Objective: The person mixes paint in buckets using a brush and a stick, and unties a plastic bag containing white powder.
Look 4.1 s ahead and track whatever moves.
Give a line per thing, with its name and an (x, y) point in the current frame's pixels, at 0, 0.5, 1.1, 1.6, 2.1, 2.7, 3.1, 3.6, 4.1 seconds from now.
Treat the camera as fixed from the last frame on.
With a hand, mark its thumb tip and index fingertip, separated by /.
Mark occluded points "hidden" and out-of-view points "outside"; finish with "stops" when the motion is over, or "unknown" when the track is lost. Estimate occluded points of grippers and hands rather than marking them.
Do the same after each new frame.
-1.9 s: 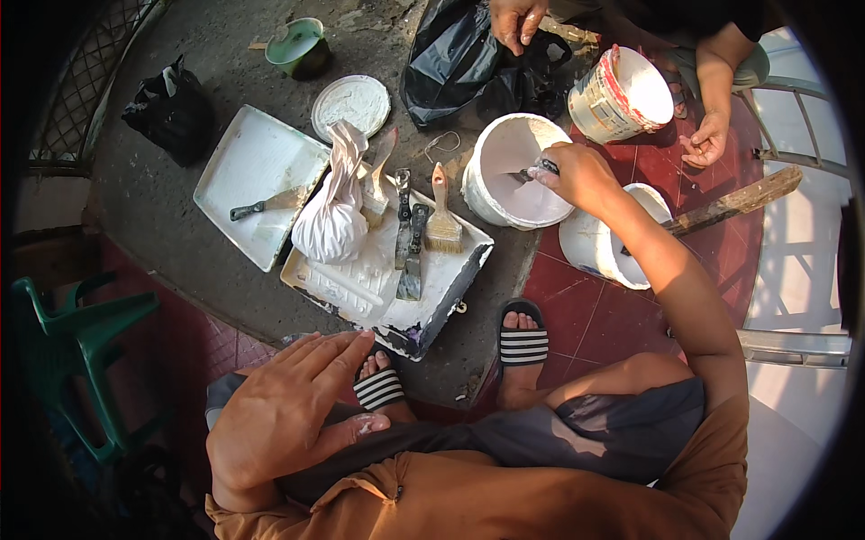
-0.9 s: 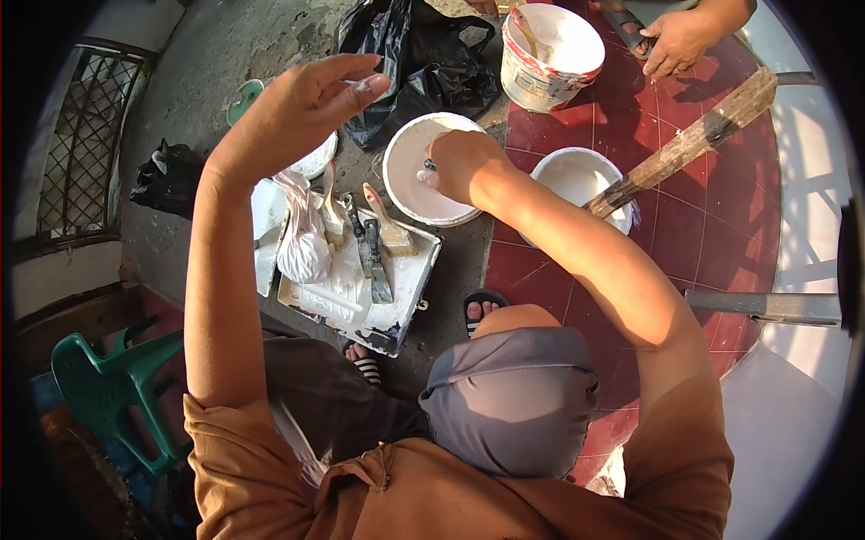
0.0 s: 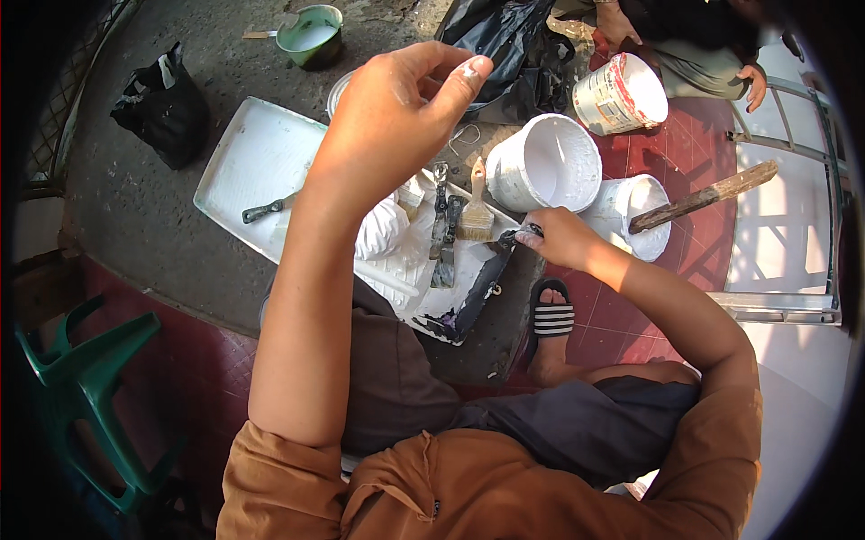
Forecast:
putty knife with black handle and white-coated blade: (511, 239) (505, 244) (493, 242) stops
thin white string: (464, 136) (464, 136) (464, 136) (455, 145) (456, 126) (419, 100) (364, 45) (362, 66) (374, 89)
left hand: (482, 73)/(463, 75) (437, 45)/(432, 55) (373, 38)/(374, 53) (354, 47)/(357, 63) (370, 68)/(366, 74) (403, 90)/(393, 94) (346, 43)/(346, 48) (317, 66)/(328, 70) (345, 114)/(335, 126)
right hand: (521, 237)/(530, 232) (543, 257)/(557, 243) (470, 130)/(467, 125) (469, 136)/(466, 138) (465, 119)/(464, 116) (410, 75)/(405, 66) (414, 65)/(400, 69) (412, 67)/(413, 74) (414, 74)/(423, 76)

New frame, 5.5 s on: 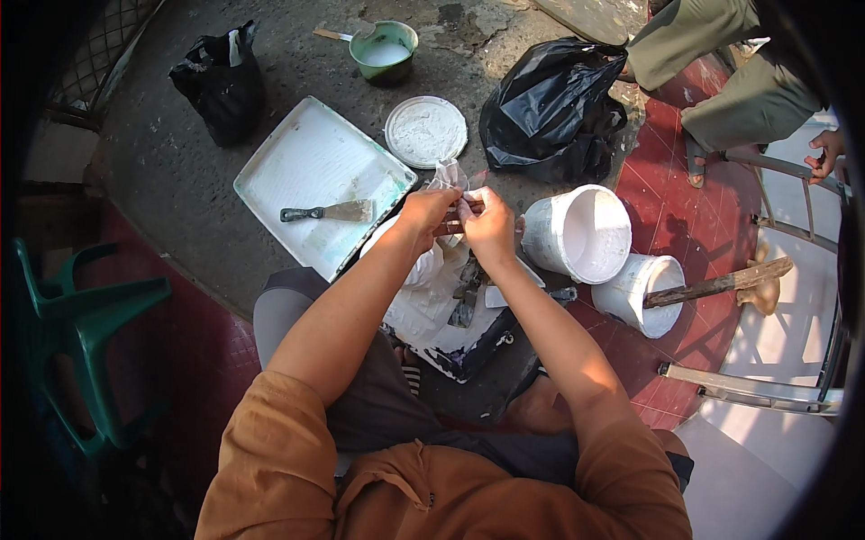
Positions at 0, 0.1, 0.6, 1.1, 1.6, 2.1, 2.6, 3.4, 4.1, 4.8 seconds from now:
thin white string: (462, 193) (458, 194) (452, 194) (456, 195) (450, 195) (453, 183) (454, 182) (448, 194) (443, 203) (449, 204)
plastic bag of white powder: (423, 263) (422, 263) (423, 263) (422, 263) (413, 256) (410, 249) stops
left hand: (458, 189)/(466, 197) (455, 193)/(462, 197) (459, 203)/(468, 205) (456, 200)/(461, 211) (446, 193)/(438, 203) (417, 182)/(422, 171) (412, 182)/(418, 168) (425, 208)/(424, 203) (438, 197)/(432, 201) (444, 200)/(439, 208)
right hand: (459, 205)/(465, 198) (459, 204)/(463, 201) (456, 198)/(459, 191) (464, 195)/(467, 191) (461, 191)/(461, 194) (476, 188)/(482, 189) (491, 186)/(496, 188) (426, 173)/(428, 174) (446, 219)/(448, 210) (455, 196)/(448, 197)

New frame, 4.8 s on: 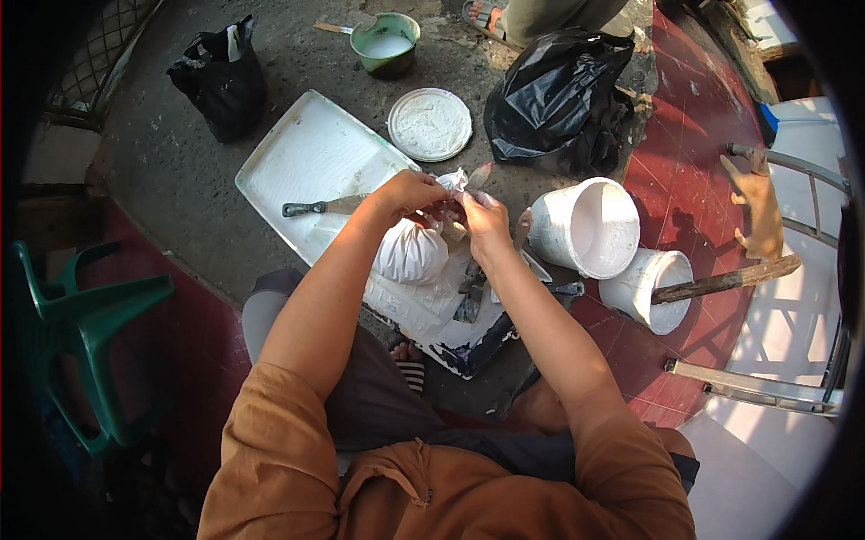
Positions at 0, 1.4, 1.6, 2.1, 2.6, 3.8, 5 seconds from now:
thin white string: (454, 197) (450, 192) (454, 194) (456, 194) (445, 188) (456, 173) hidden
plastic bag of white powder: (411, 247) (418, 245) (420, 247) (421, 250) (429, 247) (417, 240) (432, 237)
left hand: (449, 193)/(445, 202) (445, 194)/(445, 186) (448, 193)/(448, 187) (452, 195)/(451, 190) (445, 191)/(445, 188) (425, 179)/(418, 172) (666, 276)/(656, 274)
right hand: (460, 189)/(453, 190) (457, 204)/(467, 186) (456, 203)/(465, 188) (459, 197)/(472, 189) (457, 197)/(464, 183) (476, 169)/(478, 171) (635, 277)/(628, 280)

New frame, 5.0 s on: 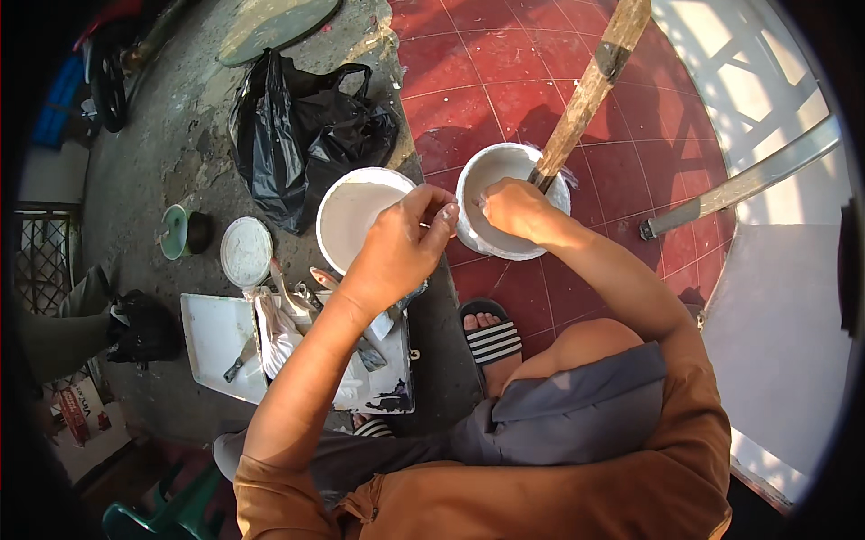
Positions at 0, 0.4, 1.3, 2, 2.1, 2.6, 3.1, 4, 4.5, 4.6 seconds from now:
left hand: (450, 210)/(450, 213) (505, 175)/(497, 177) (495, 179)/(499, 185) (482, 197)/(489, 191) (475, 194)/(486, 189) (502, 194)/(511, 193) (484, 190)/(491, 190) (489, 183)/(491, 187) stops
right hand: (491, 205)/(495, 210) (492, 223)/(488, 220) (495, 218)/(487, 210) (507, 205)/(503, 203) (508, 201)/(505, 200) (505, 178)/(501, 181) (490, 221)/(489, 219) (486, 223)/(481, 214) (488, 219)/(489, 213) (488, 219)/(489, 213)

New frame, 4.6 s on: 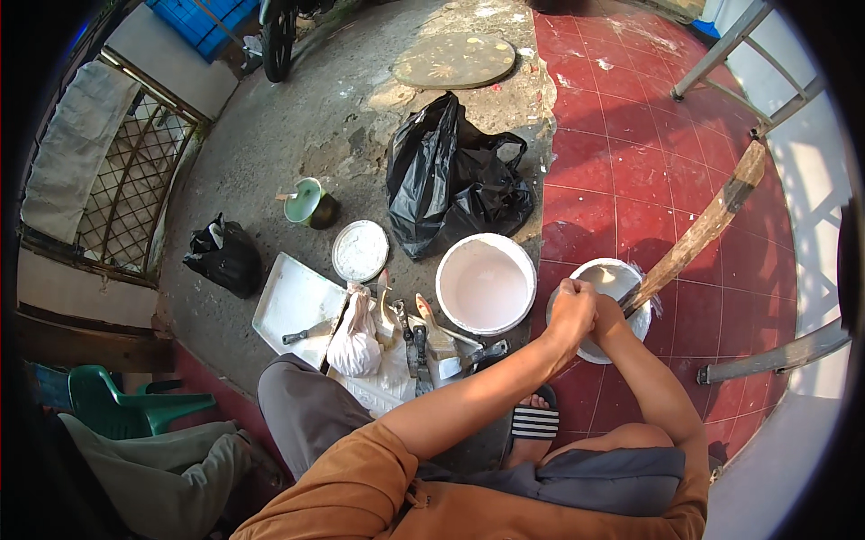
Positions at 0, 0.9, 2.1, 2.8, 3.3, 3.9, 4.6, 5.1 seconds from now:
left hand: (587, 286)/(588, 290) (583, 291)/(580, 287) (601, 282)/(597, 300) (596, 273)/(599, 293) (606, 290)/(593, 309) (601, 304)/(581, 309) (586, 277)/(573, 277) (597, 319)/(594, 301)
right hand: (576, 317)/(578, 313) (601, 307)/(604, 302) (598, 299)/(607, 298) (599, 299)/(597, 296) (608, 301)/(603, 299) (603, 291)/(601, 313) (578, 308)/(581, 307) (609, 285)/(592, 306)

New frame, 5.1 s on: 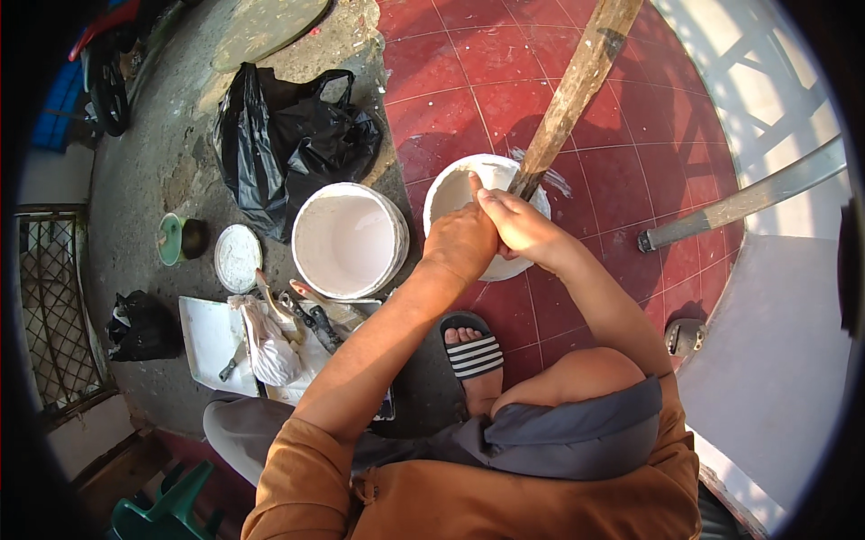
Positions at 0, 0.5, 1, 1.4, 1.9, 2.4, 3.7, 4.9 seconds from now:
long wooden stirring stick: (578, 86) (578, 86) (578, 86) (578, 86) (578, 86) (579, 95) (688, 96) (466, 156)
left hand: (488, 228)/(478, 209) (478, 233)/(477, 219) (492, 219)/(486, 222) (490, 233)/(493, 205) (499, 183)/(490, 199) (450, 212)/(449, 214) (195, 258)/(209, 280) (237, 253)/(244, 275)
right hand: (481, 188)/(475, 217) (495, 204)/(501, 214) (520, 193)/(517, 186) (514, 216)/(507, 196) (477, 243)/(471, 188) (501, 212)/(491, 185) (582, 116)/(618, 125) (357, 209)/(373, 210)

